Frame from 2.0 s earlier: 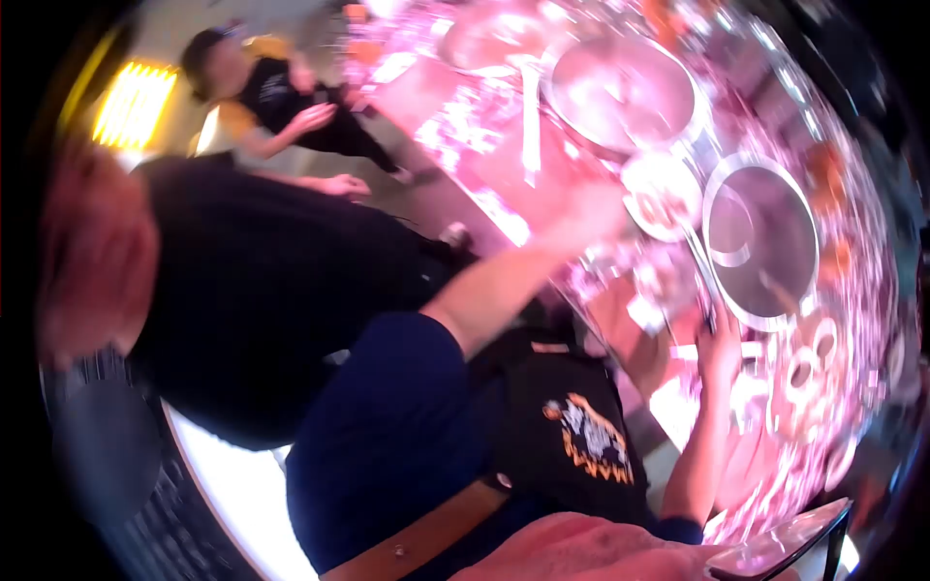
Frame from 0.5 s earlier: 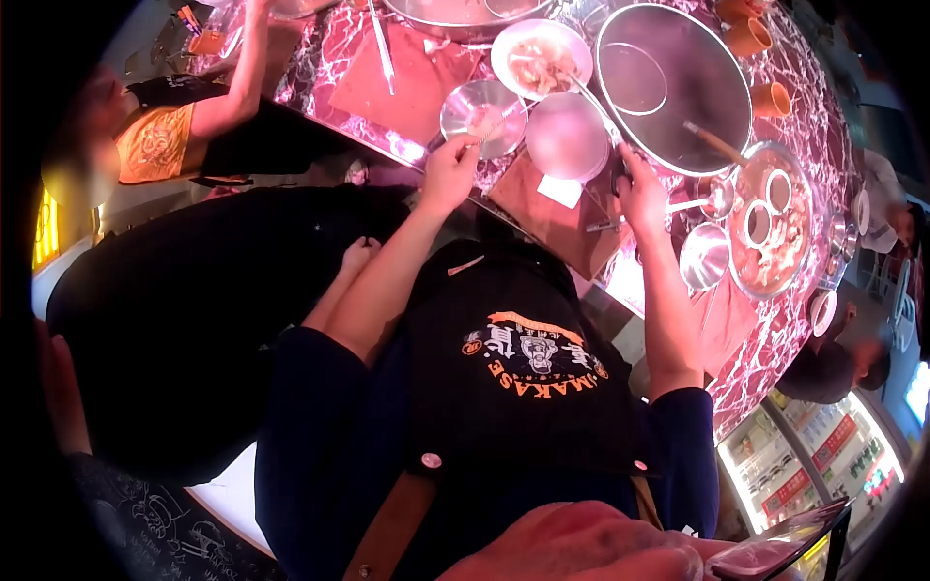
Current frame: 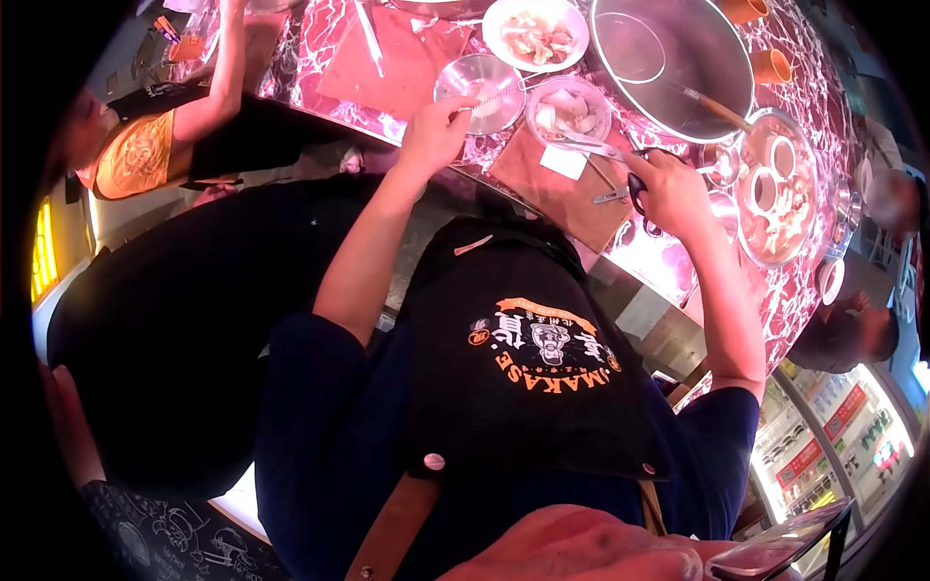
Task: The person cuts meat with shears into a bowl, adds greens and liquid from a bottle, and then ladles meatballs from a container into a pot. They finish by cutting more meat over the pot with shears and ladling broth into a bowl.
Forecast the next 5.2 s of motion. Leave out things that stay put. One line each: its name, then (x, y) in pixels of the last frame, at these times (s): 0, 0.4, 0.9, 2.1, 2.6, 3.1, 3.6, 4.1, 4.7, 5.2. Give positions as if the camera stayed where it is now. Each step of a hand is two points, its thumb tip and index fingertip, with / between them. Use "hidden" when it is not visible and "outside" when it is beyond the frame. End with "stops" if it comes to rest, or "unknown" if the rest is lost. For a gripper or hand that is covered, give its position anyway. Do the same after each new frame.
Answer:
black-handled metal scissor tongs: (607, 151) (602, 136) (616, 157) (606, 132) (605, 234) (600, 179) (604, 167) hidden hidden hidden
thin skewers: (487, 99) (475, 111) (500, 130) (475, 135) (467, 145) (427, 200) (429, 168) (434, 126) hidden hidden
left hand: (467, 116)/(471, 106) (455, 140)/(459, 131) (484, 141)/(487, 130) (465, 151)/(469, 141) (464, 166)/(468, 165) (435, 220)/(434, 211) (441, 220)/(441, 216) (421, 130)/(434, 132) (250, 68)/(251, 63) (196, 17)/(196, 12)
right hand: (648, 184)/(634, 158) (648, 178)/(632, 144) (663, 182)/(656, 161) (653, 175)/(643, 148) (631, 279)/(627, 249) (630, 187)/(614, 170) (627, 176)/(621, 164) (445, 116)/(439, 120) (343, 75)/(343, 80) (414, 100)/(415, 106)

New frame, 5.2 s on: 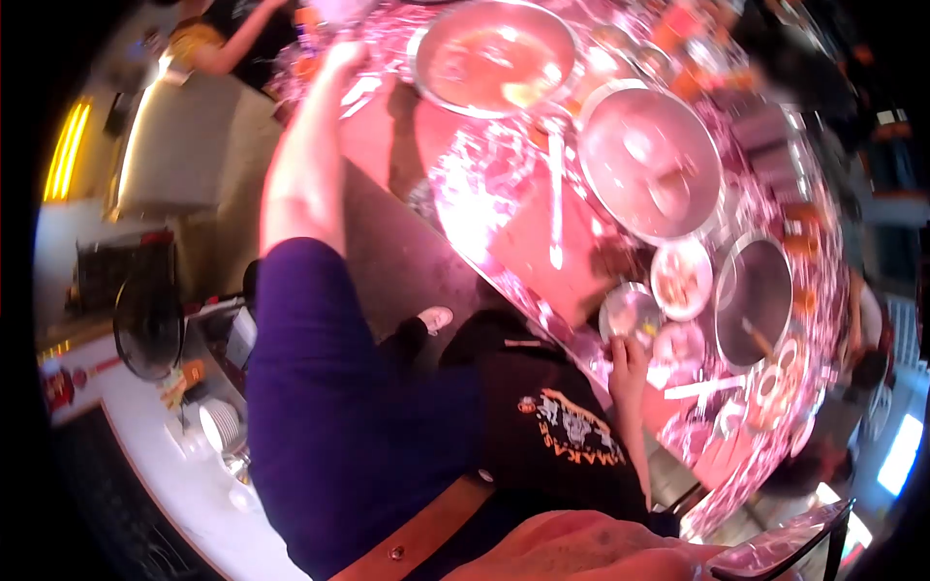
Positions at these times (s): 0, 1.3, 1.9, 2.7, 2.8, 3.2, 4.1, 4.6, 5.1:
black-handled metal scissor tongs: hidden (704, 382) (689, 390) (684, 383) (686, 379) (686, 382) (742, 453) stops
thin skewers: hidden (652, 402) (644, 394) (643, 423) (636, 422) (609, 411) (670, 430) (669, 418) (665, 416)
left hand: (363, 49)/(360, 39) (649, 417)/(644, 420) (639, 403)/(638, 401) (623, 426)/(623, 422) (614, 426)/(613, 422) (592, 421)/(591, 417) (663, 440)/(658, 437) (658, 429)/(654, 425) (646, 426)/(644, 422)
right hand: (616, 342)/(610, 342) (650, 425)/(660, 405) (688, 384)/(692, 378) (685, 380)/(687, 374) (687, 378)/(691, 369) (697, 384)/(707, 366) (731, 456)/(739, 453) stops

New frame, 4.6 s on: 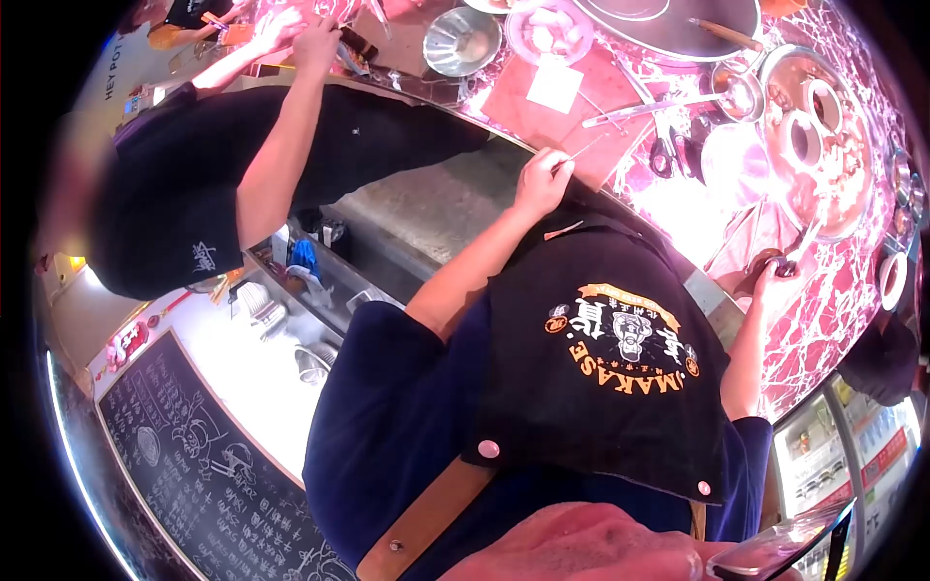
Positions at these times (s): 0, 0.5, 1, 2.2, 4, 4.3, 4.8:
thin skewers: (587, 148) (577, 146) (576, 153) hidden (764, 225) hidden hidden
left hand: (570, 165)/(567, 162) (547, 162)/(546, 158) (546, 171)/(546, 166) (666, 169)/(662, 166) (753, 252)/(768, 210) (646, 247)/(641, 247) (401, 299)/(403, 297)
right hand: (776, 258)/(798, 264) (775, 258)/(796, 267) (774, 259)/(796, 269) (779, 251)/(793, 265) (755, 275)/(779, 271) (747, 225)/(754, 205) (555, 241)/(552, 229)

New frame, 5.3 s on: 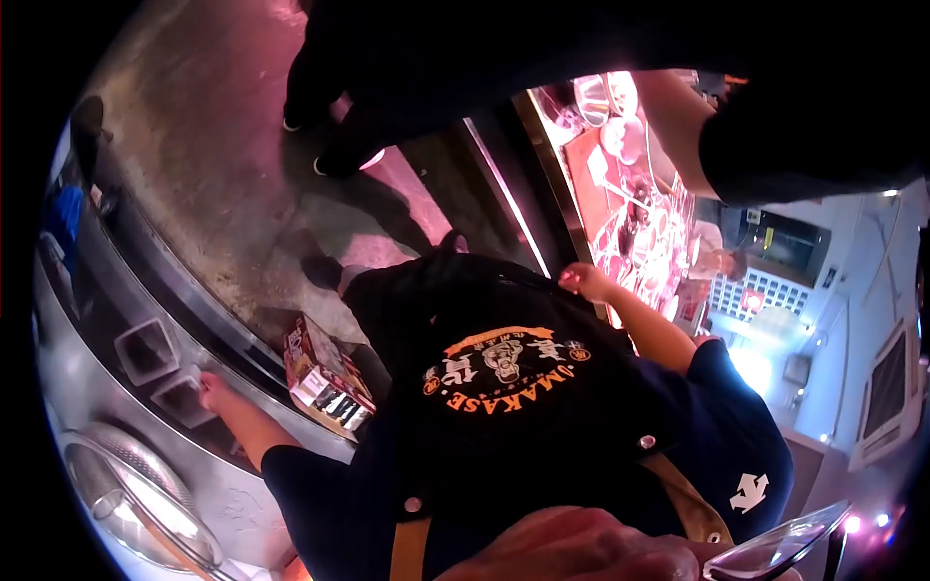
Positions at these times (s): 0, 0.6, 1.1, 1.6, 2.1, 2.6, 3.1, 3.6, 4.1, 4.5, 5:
long steel ladle: (628, 199) (627, 198) (655, 200) (749, 205) (679, 184) (680, 156) (706, 116) (692, 70) (681, 61) (733, 129) (712, 255)
clear rectangular meatball container: (183, 401) (440, 261) (585, 164) (625, 131) (601, 130) (615, 119) (617, 101) (601, 99) (594, 105) (596, 124) (615, 194)
left hand: (189, 391)/(190, 374) (447, 310)/(455, 309) (572, 198)/(570, 196) (615, 161)/(613, 156) (603, 149)/(594, 157) (612, 139)/(608, 143) (613, 122)/(607, 120) (600, 129)/(594, 124) (591, 138)/(581, 131) (585, 135)/(576, 128) (610, 179)/(610, 183)
right hand: (562, 284)/(564, 281) (622, 196)/(616, 192) (654, 202)/(652, 191) (759, 223)/(758, 215) (679, 193)/(672, 186) (695, 161)/(682, 157) (718, 126)/(709, 119) (703, 77)/(694, 71) (688, 65)/(678, 60) (731, 133)/(725, 127) (714, 246)/(704, 239)

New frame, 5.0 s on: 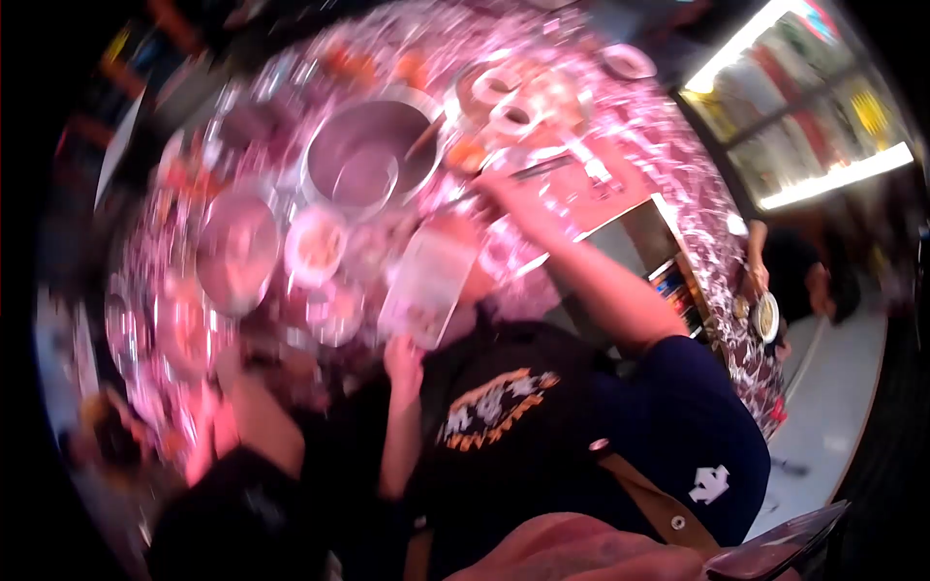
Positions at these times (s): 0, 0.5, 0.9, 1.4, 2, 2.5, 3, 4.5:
long steel ladle: (501, 180) (519, 173) (501, 146) (406, 174) (327, 190) (316, 195) (321, 192) (338, 180)
clear rectangular meatball container: (427, 288) (449, 275) (459, 229) (452, 234) stops
strainer basket with wooden handle: (266, 235) (266, 235) (265, 237) (265, 238) (261, 238) (260, 238) (258, 238) (246, 242)
left hand: (408, 330)/(412, 323) (441, 313)/(446, 311) (459, 267)/(466, 273) (231, 251)/(225, 263) (228, 250)/(232, 256) (222, 261)/(225, 266) (228, 251)/(231, 259) (233, 267)/(236, 273)
right hand: (484, 182)/(475, 191) (557, 158)/(542, 165) (512, 129)/(503, 143) (438, 142)/(429, 152) (347, 164)/(340, 172) (333, 167)/(326, 176) (342, 165)/(335, 173) (365, 156)/(357, 162)

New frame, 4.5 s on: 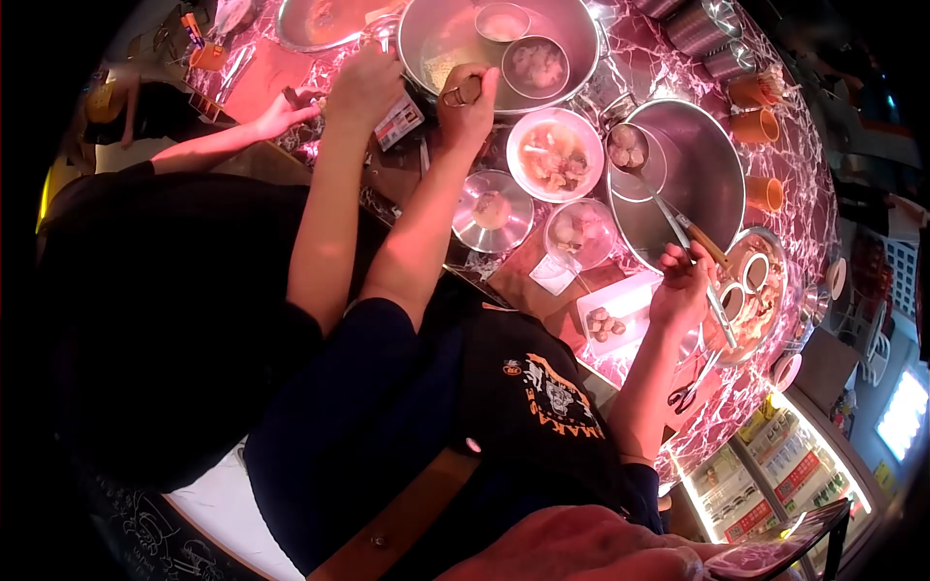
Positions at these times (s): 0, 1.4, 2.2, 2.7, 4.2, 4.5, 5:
long steel ladle: (668, 218) hidden (670, 246) (596, 95) (713, 320) (688, 131) (632, 112)
clear rectangular meatball container: (618, 314) (618, 314) (618, 314) (618, 314) (583, 331) (480, 316) (431, 318)

